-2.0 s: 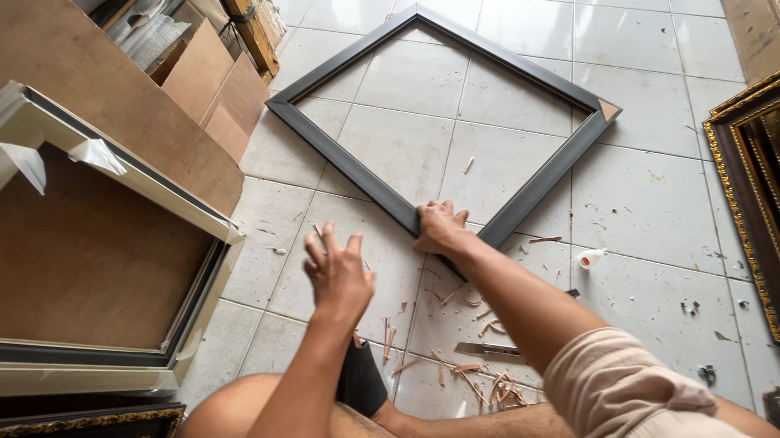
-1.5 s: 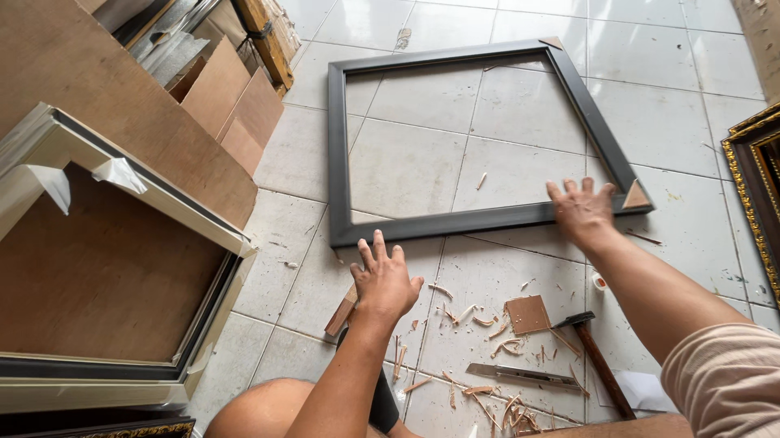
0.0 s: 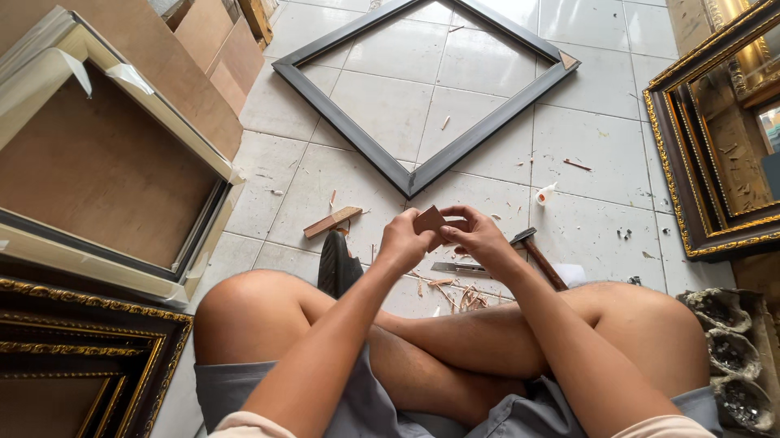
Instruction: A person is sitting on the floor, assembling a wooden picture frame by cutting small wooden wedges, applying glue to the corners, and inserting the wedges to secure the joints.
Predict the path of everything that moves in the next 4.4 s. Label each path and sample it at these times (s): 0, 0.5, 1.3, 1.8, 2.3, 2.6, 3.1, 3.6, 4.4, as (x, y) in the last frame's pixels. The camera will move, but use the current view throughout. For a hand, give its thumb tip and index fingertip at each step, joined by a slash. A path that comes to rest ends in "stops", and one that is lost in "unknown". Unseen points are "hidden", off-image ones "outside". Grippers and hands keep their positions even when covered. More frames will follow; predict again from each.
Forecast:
metal utility knife: (461, 269) (467, 259) (455, 231) (441, 224) (440, 222) (450, 237) (464, 259) (466, 222) (451, 221)
small brown plywood piece: (429, 221) (382, 195) (433, 232) (430, 229) (432, 231) (443, 229) (440, 231) (447, 228) (445, 225)
left hand: (434, 233)/(430, 220) (377, 200)/(376, 196) (417, 247)/(421, 233) (429, 240)/(427, 241) (437, 235)/(426, 236) (436, 237)/(425, 237) (434, 240)/(426, 234) (431, 241)/(436, 228) (444, 236)/(437, 236)
right hand: (439, 230)/(442, 213) (468, 272)/(469, 266) (456, 235)/(456, 241) (449, 229)/(452, 235) (438, 228)/(446, 236) (452, 244)/(463, 254) (469, 265)/(475, 276) (469, 232)/(465, 243) (455, 230)/(460, 237)

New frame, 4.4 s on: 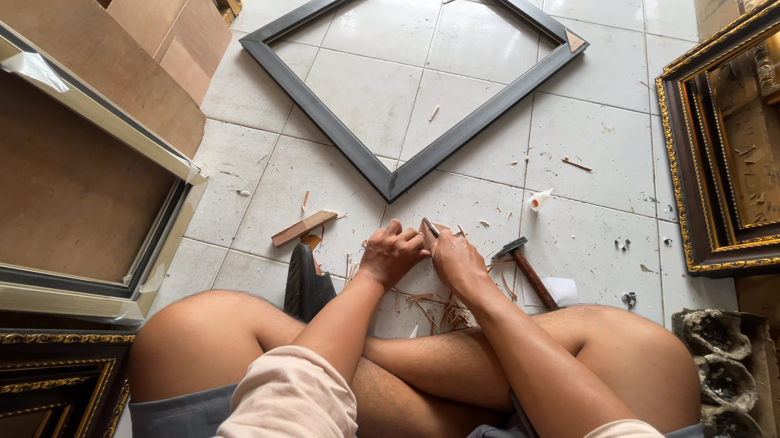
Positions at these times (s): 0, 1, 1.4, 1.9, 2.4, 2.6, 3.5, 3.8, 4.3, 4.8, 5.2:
metal utility knife: (433, 230) (476, 227) (444, 231) (450, 237) (438, 237) (429, 261) (420, 266) (419, 268) (419, 260) (445, 246) (448, 237)
small brown plywood piece: (425, 236) (436, 236) (434, 241) (418, 243) (411, 246) (396, 248) (398, 248) (399, 248) (399, 249) (410, 251) (422, 246)
left hand: (425, 246)/(416, 247) (426, 221)/(428, 225) (429, 248)/(430, 247) (421, 246)/(418, 235) (412, 240)/(418, 253) (393, 245)/(396, 251) (394, 243)/(399, 254) (394, 244)/(400, 254) (393, 244)/(400, 255) (408, 243)/(402, 258) (426, 253)/(424, 261)
right hand: (437, 241)/(443, 247) (454, 241)/(463, 229) (435, 248)/(437, 253) (433, 241)/(430, 254) (416, 251)/(421, 250) (428, 262)/(440, 280) (421, 268)/(439, 285) (415, 268)/(437, 287) (417, 262)/(433, 279) (437, 247)/(440, 268) (436, 249)/(436, 268)

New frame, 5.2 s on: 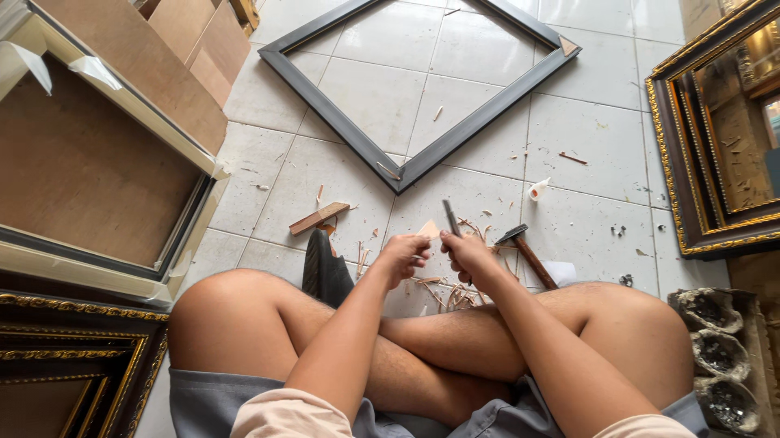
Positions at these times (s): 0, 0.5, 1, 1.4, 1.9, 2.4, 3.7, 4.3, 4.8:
metal utility knife: (452, 220) (435, 243) (421, 243) (418, 234) (418, 234) (422, 233) (444, 206) stops
small brown plywood piece: (428, 230) (416, 235) (417, 236) (415, 234) (419, 241) (422, 242) (436, 208) (451, 199) (434, 210)
left hand: (432, 237)/(430, 244) (407, 235)/(413, 244) (406, 235)/(413, 245) (405, 234)/(413, 243) (406, 236)/(415, 245) (410, 236)/(419, 246) (415, 182)/(409, 170) (439, 261)/(431, 221) (427, 240)/(433, 209)
right hand: (441, 232)/(442, 249) (437, 243)/(454, 266) (434, 245)/(456, 274) (428, 236)/(452, 264) (433, 241)/(457, 275) (436, 242)/(460, 274) (454, 207)/(458, 210) (470, 199)/(469, 204) (448, 199)/(451, 209)

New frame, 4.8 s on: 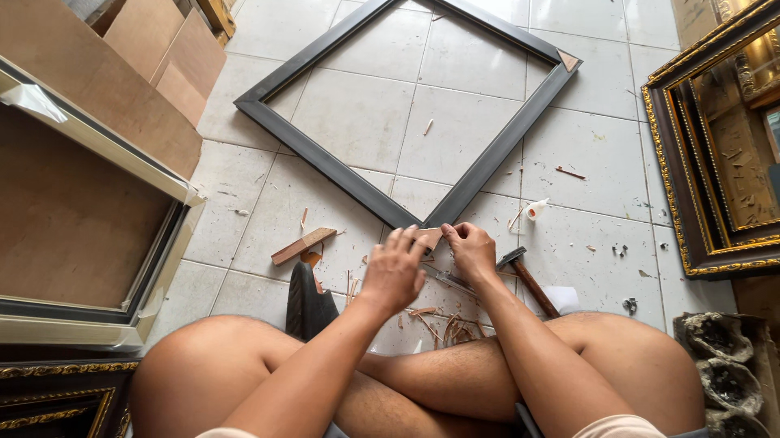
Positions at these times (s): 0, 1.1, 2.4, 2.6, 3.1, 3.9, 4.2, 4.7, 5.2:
small white glue bottle: (534, 209) (518, 195) (444, 252) (448, 244) (443, 246) (444, 251) (428, 246) (430, 250) (427, 243)
small brown plywood piece: (428, 237) (401, 218) (397, 215) (397, 215) (398, 211) (387, 217) stops
left hand: (422, 273)/(427, 239) (413, 273)/(411, 223) (410, 268)/(410, 222) (409, 268)/(410, 222) (409, 260)/(403, 215) (388, 233)/(382, 211) stops
right hand: (443, 225)/(446, 234) (515, 194)/(515, 192) (440, 253)/(442, 254) (445, 246)/(446, 249) (442, 249)/(441, 256) (441, 257)/(445, 264) (422, 249)/(429, 254) (424, 251)/(429, 260) (423, 245)/(429, 255)

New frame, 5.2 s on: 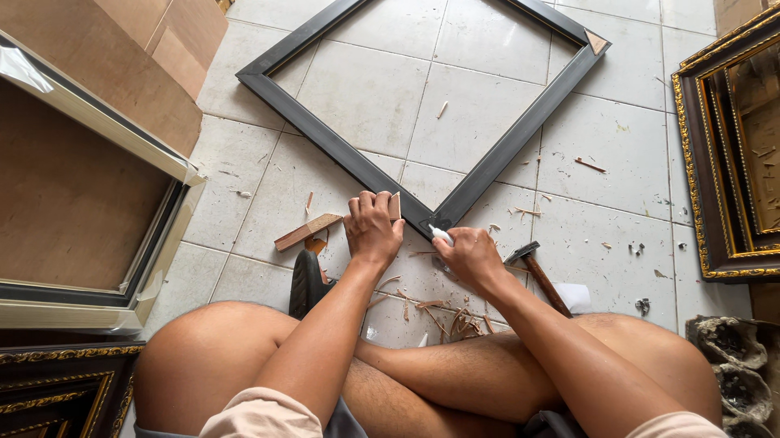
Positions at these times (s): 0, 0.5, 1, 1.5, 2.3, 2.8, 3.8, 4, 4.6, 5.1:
small white glue bottle: (441, 236) (438, 237) (513, 205) (511, 208) (554, 204) (548, 213) stops
small brown plywood piece: (394, 207) (400, 204) (442, 225) (439, 224) (439, 226) (443, 223) (437, 227) (438, 227) (439, 226) (452, 212)
left hand: (400, 222)/(388, 197) (404, 220)/(393, 188) (440, 244)/(435, 199) (440, 245)/(433, 201) (442, 240)/(435, 209) (450, 279)/(440, 223) (440, 275)/(433, 225) (436, 274)/(431, 227) (432, 255)/(430, 224) (402, 197)/(389, 156)
right hand: (436, 237)/(441, 248) (431, 241)/(437, 249) (502, 205)/(493, 221) (499, 206)/(492, 221) (549, 200)/(536, 203) (540, 215)/(548, 205) (469, 252)/(443, 225) (470, 253)/(443, 226) (494, 228)/(472, 208) (511, 188)/(491, 205)

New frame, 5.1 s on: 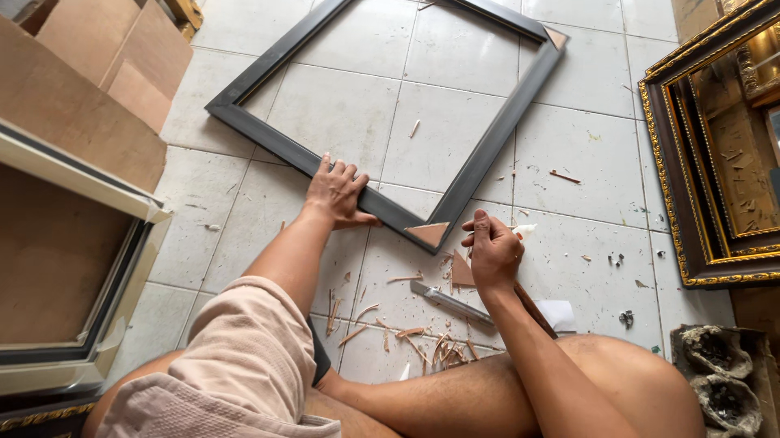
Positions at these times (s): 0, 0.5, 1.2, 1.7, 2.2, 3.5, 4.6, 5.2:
dark grey picture frame: (396, 94) (371, 42) (400, 71) (391, 88) stops
metal utility knife: (451, 302) (451, 302) (451, 302) (422, 293) (423, 279) (419, 298) (426, 297) (419, 299)
small brown plywood piece: (428, 234) (501, 139) (569, 80) (563, 89) stops
triangular plywood wedge: (461, 271) (458, 261) (456, 242) (401, 278) (385, 282) (391, 276) stops
left hand: (375, 222)/(361, 180) (372, 177)/(348, 140) (445, 163)/(428, 145) (394, 280)/(389, 286) (377, 285)/(381, 290) stops
right hand: (481, 211)/(463, 228) (449, 273)/(462, 251) (467, 241)/(452, 236) (430, 303)/(433, 276) (431, 313)/(436, 303) (431, 318)/(434, 320) (431, 311)/(438, 323) (426, 313)/(436, 325)

